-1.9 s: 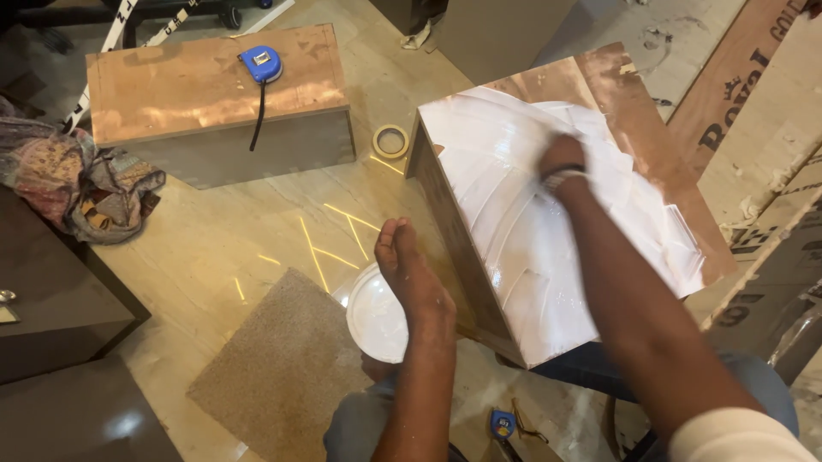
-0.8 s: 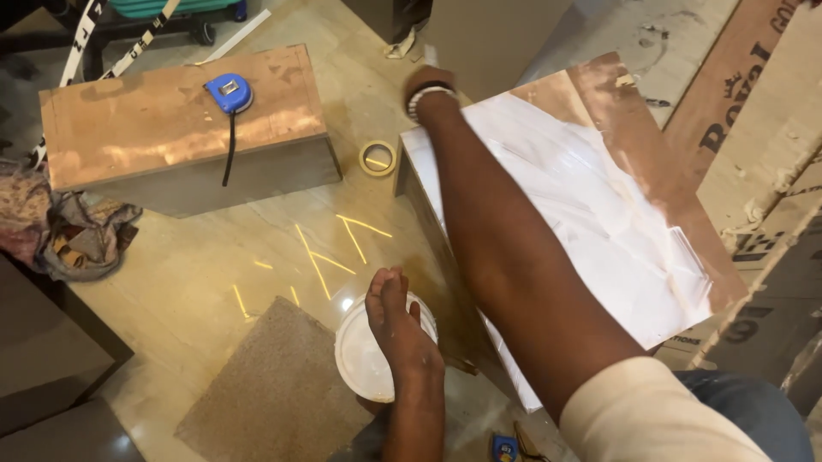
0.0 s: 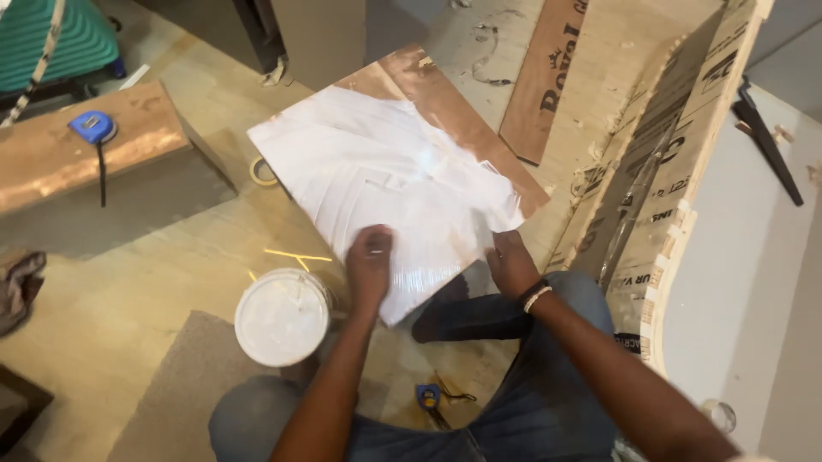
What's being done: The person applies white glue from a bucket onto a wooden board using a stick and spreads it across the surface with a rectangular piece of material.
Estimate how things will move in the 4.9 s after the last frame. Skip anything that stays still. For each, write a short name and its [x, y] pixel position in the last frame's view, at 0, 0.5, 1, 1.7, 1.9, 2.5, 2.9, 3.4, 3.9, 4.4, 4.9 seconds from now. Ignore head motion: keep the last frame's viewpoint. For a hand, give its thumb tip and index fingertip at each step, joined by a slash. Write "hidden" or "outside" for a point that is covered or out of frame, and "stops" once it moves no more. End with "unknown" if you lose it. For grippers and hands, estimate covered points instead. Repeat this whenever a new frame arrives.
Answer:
small rectangular glue spreader: [485, 234] [468, 259] [405, 213] [402, 206] [401, 210] [426, 229] [441, 177] [551, 229] [452, 165] [506, 162] [429, 131]
left hand: [390, 235]/[385, 229] [466, 272]/[459, 268] [387, 232]/[378, 229] [385, 228]/[376, 223] [384, 230]/[375, 225] [420, 236]/[417, 228] [392, 225]/[384, 213] [397, 213]/[390, 203] [350, 220]/[307, 210] [324, 211]/[316, 238] [335, 215]/[324, 237]
right hand: [490, 252]/[489, 237] [480, 247]/[474, 259] [546, 215]/[542, 189] [542, 177]/[552, 186] [541, 200]/[552, 203] [438, 224]/[427, 215] [455, 168]/[445, 172] [567, 219]/[552, 221] [464, 157]/[456, 163] [526, 160]/[512, 160] [447, 123]/[431, 126]

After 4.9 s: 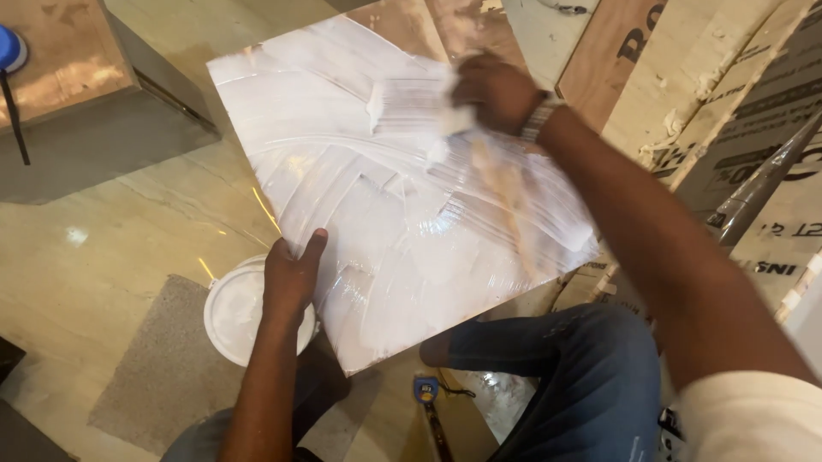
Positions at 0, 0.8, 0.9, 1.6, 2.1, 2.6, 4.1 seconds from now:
small rectangular glue spreader: [455, 112] [357, 98] [399, 91] [486, 189] [356, 1] [442, 309] [392, 291]
left hand: [322, 233]/[310, 252] [344, 230]/[319, 223] [337, 211]/[315, 211] [247, 144]/[242, 160] [230, 285]/[238, 293] [231, 166]/[232, 184] [241, 129]/[241, 142]
right hand: [480, 101]/[458, 105] [375, 90]/[357, 92] [425, 91]/[403, 88] [480, 189]/[497, 196] [362, 12]/[383, 3] [443, 306]/[459, 314] [395, 279]/[402, 286]

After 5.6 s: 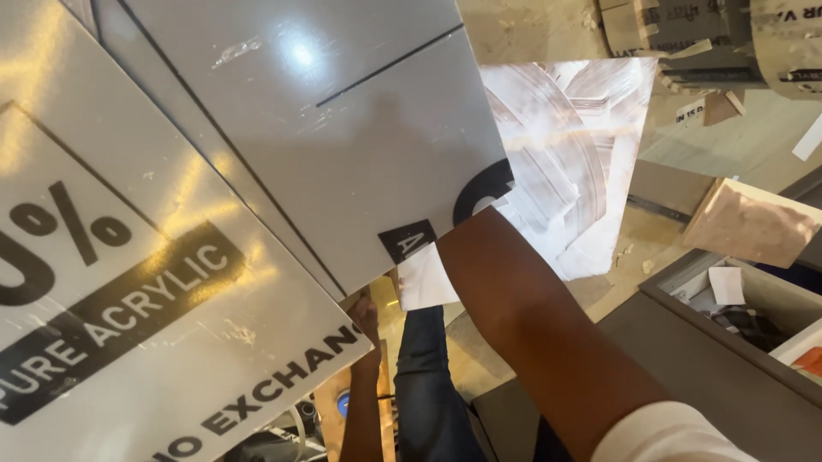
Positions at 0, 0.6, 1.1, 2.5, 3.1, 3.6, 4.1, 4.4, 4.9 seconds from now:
small rectangular glue spreader: hidden hidden hidden hidden [466, 271] [573, 296] [518, 169] [610, 300] [530, 137]
left hand: [365, 305]/[365, 293] [364, 319]/[364, 309] [357, 323]/[358, 313] [373, 323]/[372, 319] [424, 344]/[418, 337] [510, 360]/[504, 349] [521, 370]/[512, 361] [510, 362]/[503, 351] [541, 322]/[541, 316]
right hand: [468, 105]/[482, 92] [485, 175]/[494, 171] [433, 115]/[439, 107] [402, 212]/[397, 196] [470, 297]/[457, 271] [596, 310]/[573, 283] [556, 190]/[539, 172] [630, 305]/[600, 284] [549, 165]/[516, 155]

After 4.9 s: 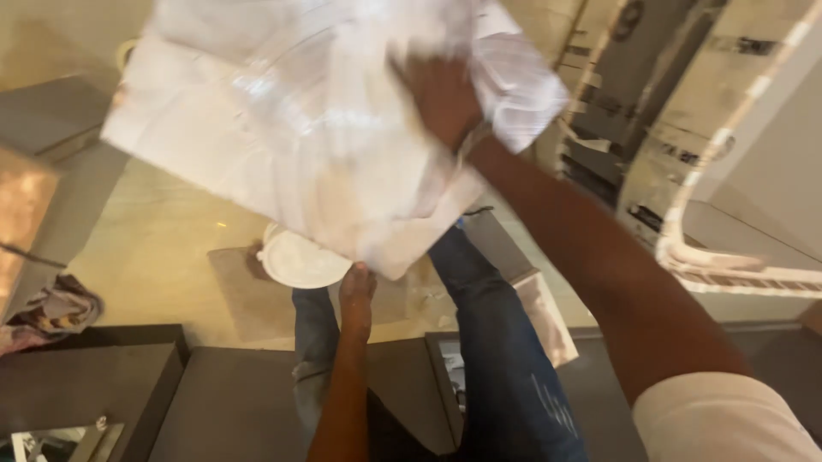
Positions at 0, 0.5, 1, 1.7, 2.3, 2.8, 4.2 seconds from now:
small rectangular glue spreader: [424, 54] [459, 59] [551, 192] [555, 189] [567, 129] [586, 143] [439, 258]
left hand: [362, 277]/[365, 272] [359, 272]/[364, 278] [375, 291]/[379, 285] [403, 291]/[396, 285] [383, 239]/[371, 247] [366, 238]/[384, 256] [423, 300]/[435, 291]
right hand: [431, 98]/[403, 67] [480, 95]/[459, 62] [562, 206]/[543, 180] [563, 198]/[547, 176] [581, 144]/[561, 121] [590, 159]/[578, 133] [458, 261]/[434, 251]

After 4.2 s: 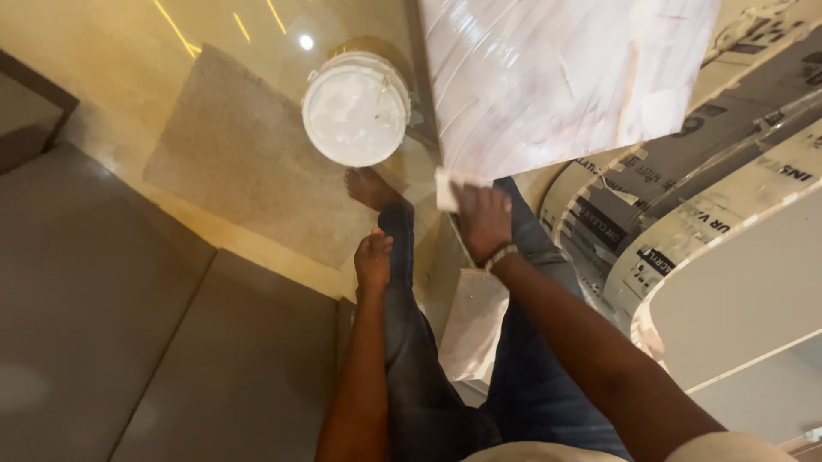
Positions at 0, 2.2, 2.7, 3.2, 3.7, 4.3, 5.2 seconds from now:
small rectangular glue spreader: [457, 190] hidden hidden [494, 213] hidden hidden hidden
left hand: [376, 232]/[384, 234] [419, 200]/[431, 205] [414, 217]/[424, 213] [425, 201]/[432, 201] [424, 199]/[445, 197] [421, 208]/[458, 197] [438, 201]/[470, 193]
right hand: [469, 205]/[460, 179] outside outside [512, 216]/[489, 201] outside [568, 71]/[558, 49] unknown

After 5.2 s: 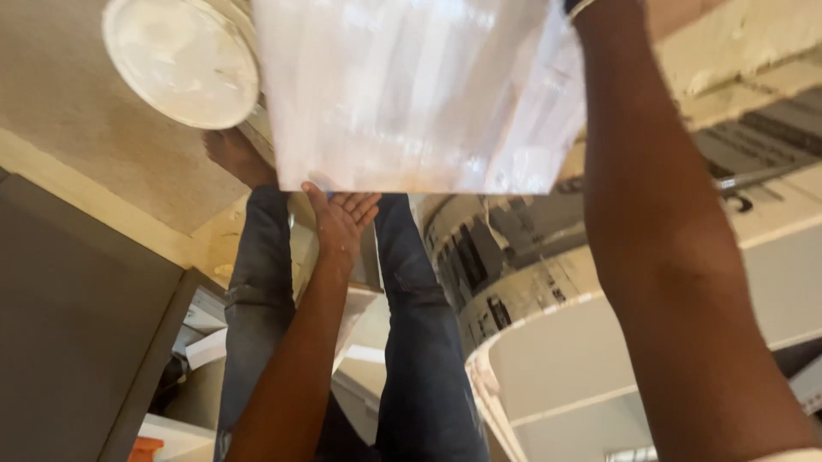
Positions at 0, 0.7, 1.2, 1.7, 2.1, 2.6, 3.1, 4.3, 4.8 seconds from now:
small rectangular glue spreader: hidden hidden [498, 244] outside [593, 166] [573, 39] [529, 187] [265, 246] [203, 159]
left hand: [301, 192]/[353, 190] [309, 188]/[355, 189] [297, 190]/[344, 194] [287, 198]/[326, 202] [293, 200]/[333, 202] [265, 177]/[314, 182] [296, 161]/[344, 181] [278, 302]/[278, 284] [181, 214]/[195, 204]

